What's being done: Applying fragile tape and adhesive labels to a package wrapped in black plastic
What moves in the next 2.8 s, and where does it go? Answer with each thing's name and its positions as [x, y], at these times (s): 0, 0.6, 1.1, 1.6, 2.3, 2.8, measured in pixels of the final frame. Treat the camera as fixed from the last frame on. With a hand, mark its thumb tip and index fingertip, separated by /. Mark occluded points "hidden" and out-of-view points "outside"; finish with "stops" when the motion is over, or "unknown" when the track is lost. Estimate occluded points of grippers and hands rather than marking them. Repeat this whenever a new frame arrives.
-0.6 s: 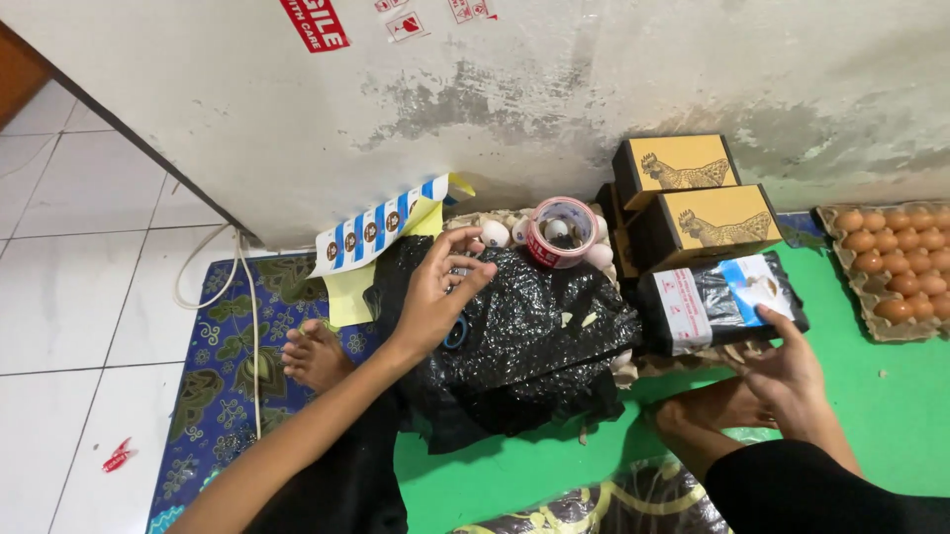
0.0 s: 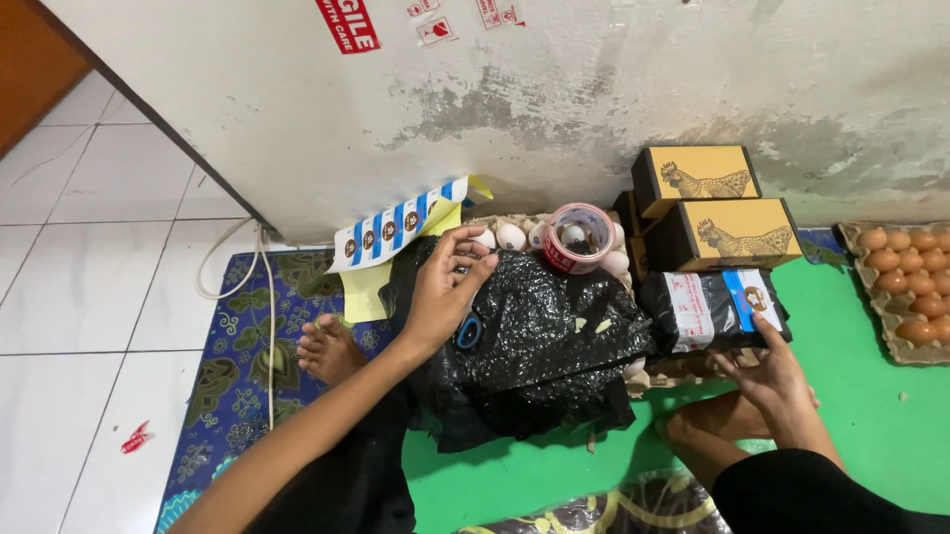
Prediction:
yellow and black box with chicken print: [730, 236] [730, 236] [730, 236] [730, 236] [717, 231] [712, 229]
left hand: [494, 263]/[485, 232] [484, 329]/[480, 298] [461, 295]/[461, 276] [560, 338]/[560, 301] [506, 272]/[507, 244] [487, 263]/[487, 239]
right hand: [761, 320]/[748, 319] [794, 245]/[830, 225] [703, 195]/[692, 186] [644, 222]/[663, 153] [686, 237]/[757, 178] [687, 236]/[753, 168]

